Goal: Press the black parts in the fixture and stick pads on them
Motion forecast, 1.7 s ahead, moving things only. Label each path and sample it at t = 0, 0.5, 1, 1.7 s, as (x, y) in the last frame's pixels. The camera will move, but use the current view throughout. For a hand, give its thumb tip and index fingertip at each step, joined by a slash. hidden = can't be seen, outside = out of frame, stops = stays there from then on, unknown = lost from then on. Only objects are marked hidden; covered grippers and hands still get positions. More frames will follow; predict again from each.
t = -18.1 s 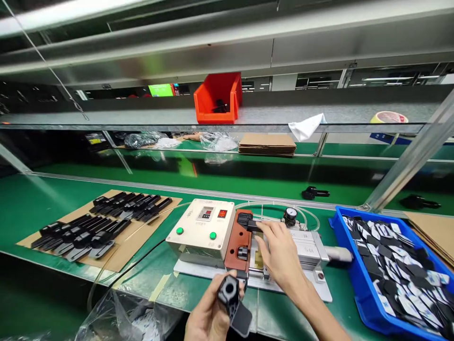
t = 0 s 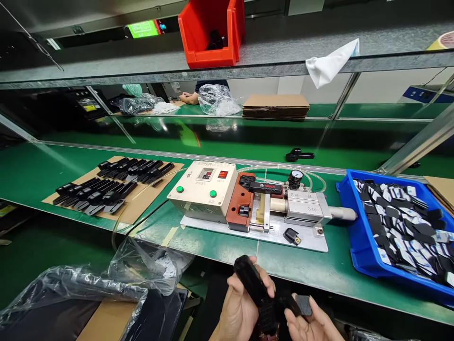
black plastic handle with ring socket: (254, 287) (254, 284) (257, 302) (252, 299)
left hand: (230, 274)/(255, 261) (253, 301)/(256, 270) (255, 319)/(259, 285) (252, 310)/(255, 288)

